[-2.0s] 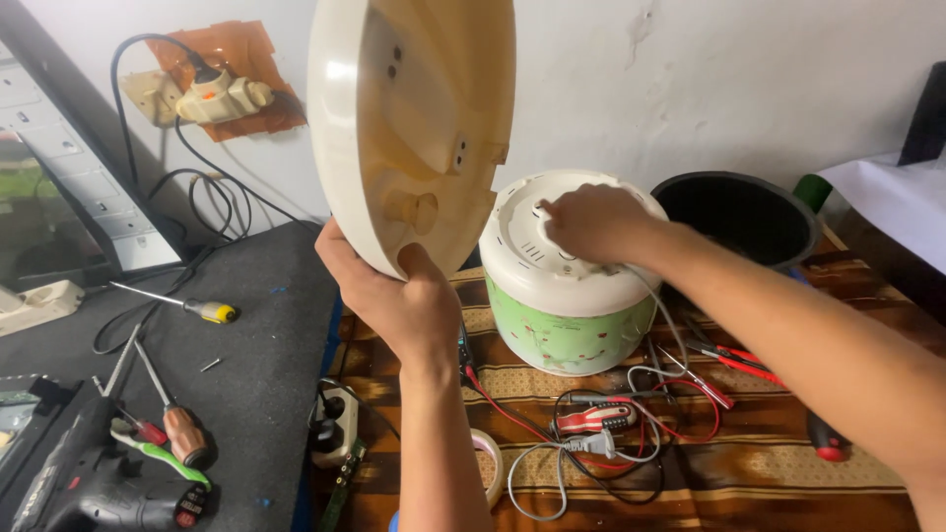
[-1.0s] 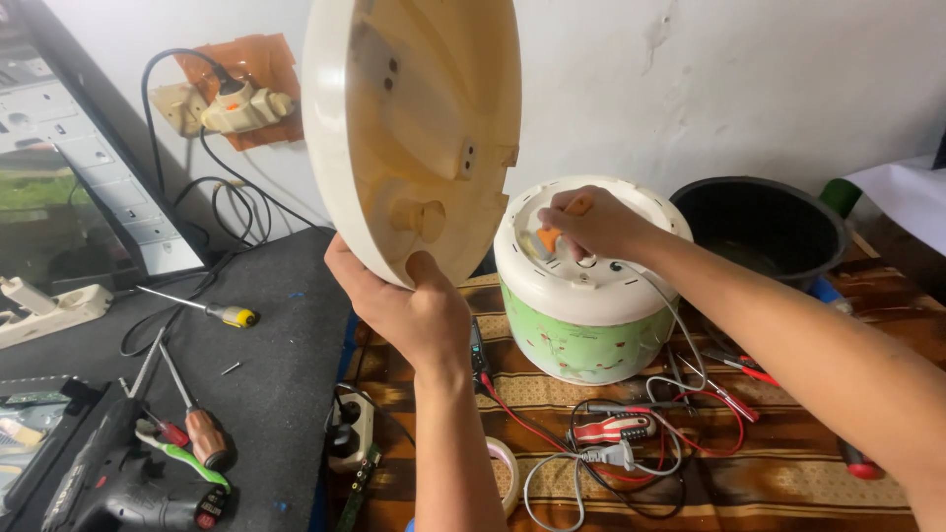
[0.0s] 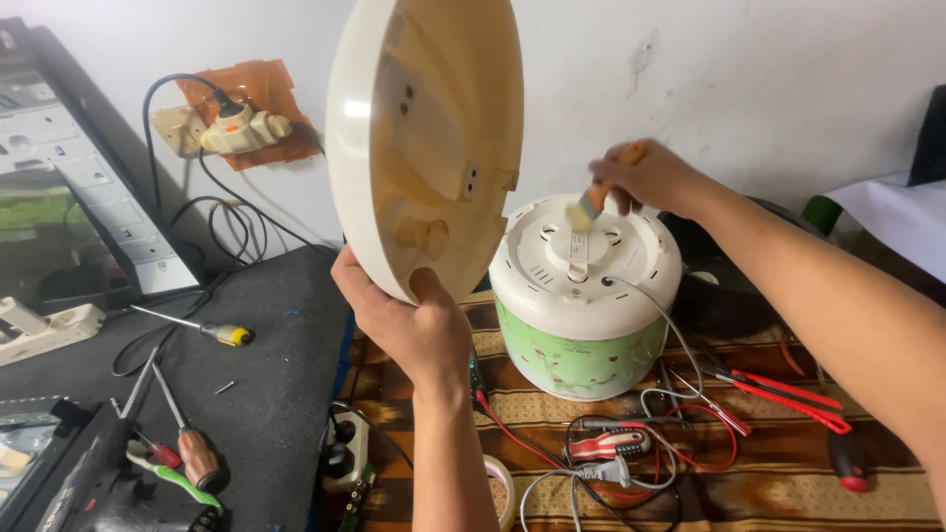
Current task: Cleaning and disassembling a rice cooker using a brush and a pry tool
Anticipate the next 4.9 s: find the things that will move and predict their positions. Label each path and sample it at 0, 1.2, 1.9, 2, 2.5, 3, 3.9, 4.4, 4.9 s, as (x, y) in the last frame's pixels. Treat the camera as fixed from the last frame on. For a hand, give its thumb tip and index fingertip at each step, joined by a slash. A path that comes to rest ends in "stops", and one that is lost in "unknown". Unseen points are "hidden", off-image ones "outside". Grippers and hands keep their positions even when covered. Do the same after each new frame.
cream plastic rice cooker lid: (427, 140) (413, 138) (498, 147) (500, 146) (641, 167) (618, 189) (520, 181) (577, 183) (537, 187)
orange-handled paintbrush: (605, 186) (587, 150) (580, 246) (663, 189) (684, 259) (653, 239) stops
red utility knife: (780, 398) (780, 398) (780, 398) (780, 398) (780, 398) (780, 398) (748, 266) (679, 258) (623, 262)
left hand: (417, 291)/(376, 235) (405, 282)/(360, 230) (451, 270)/(417, 212) (443, 271)/(418, 220) (551, 270)/(536, 215) (561, 231)/(526, 205) (511, 225)/(469, 225) (518, 230)/(494, 222) (519, 222)/(480, 221)
right hand: (597, 169)/(600, 190) (585, 136)/(565, 127) (531, 240)/(517, 243) (616, 187)/(607, 174) (665, 250)/(636, 229) (752, 340)/(741, 335) (765, 283)/(766, 268) (692, 279)/(674, 229) (603, 260)/(600, 239)

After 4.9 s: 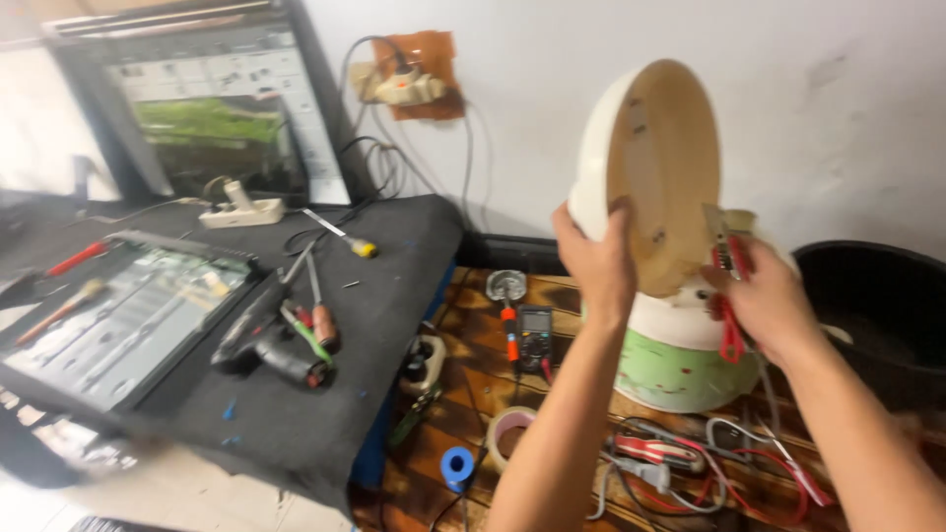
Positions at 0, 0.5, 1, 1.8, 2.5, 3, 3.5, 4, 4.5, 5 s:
cream plastic rice cooker lid: (650, 177) (643, 179) (639, 176) (672, 168) (672, 167) (646, 170) (642, 167) (647, 163) (663, 162) (671, 159)
red utility knife: (732, 281) (732, 289) (750, 269) (803, 321) (801, 323) (793, 316) (781, 304) (782, 284) stops
left hand: (622, 205)/(589, 198) (704, 259)/(619, 214) (639, 250)/(566, 198) (650, 261)/(599, 201) (649, 262)/(597, 204) (640, 269)/(583, 225) (633, 264)/(577, 217) (643, 259)/(586, 214) (658, 257)/(604, 206) (663, 264)/(615, 211)
right hand: (704, 268)/(709, 247) (697, 272)/(710, 282) (746, 248)/(750, 240) (720, 296)/(709, 292) (721, 291)/(713, 289) (724, 291)/(707, 293) (719, 268)/(708, 266) (707, 260)/(696, 251) (703, 258)/(699, 262) (702, 260)/(697, 262)

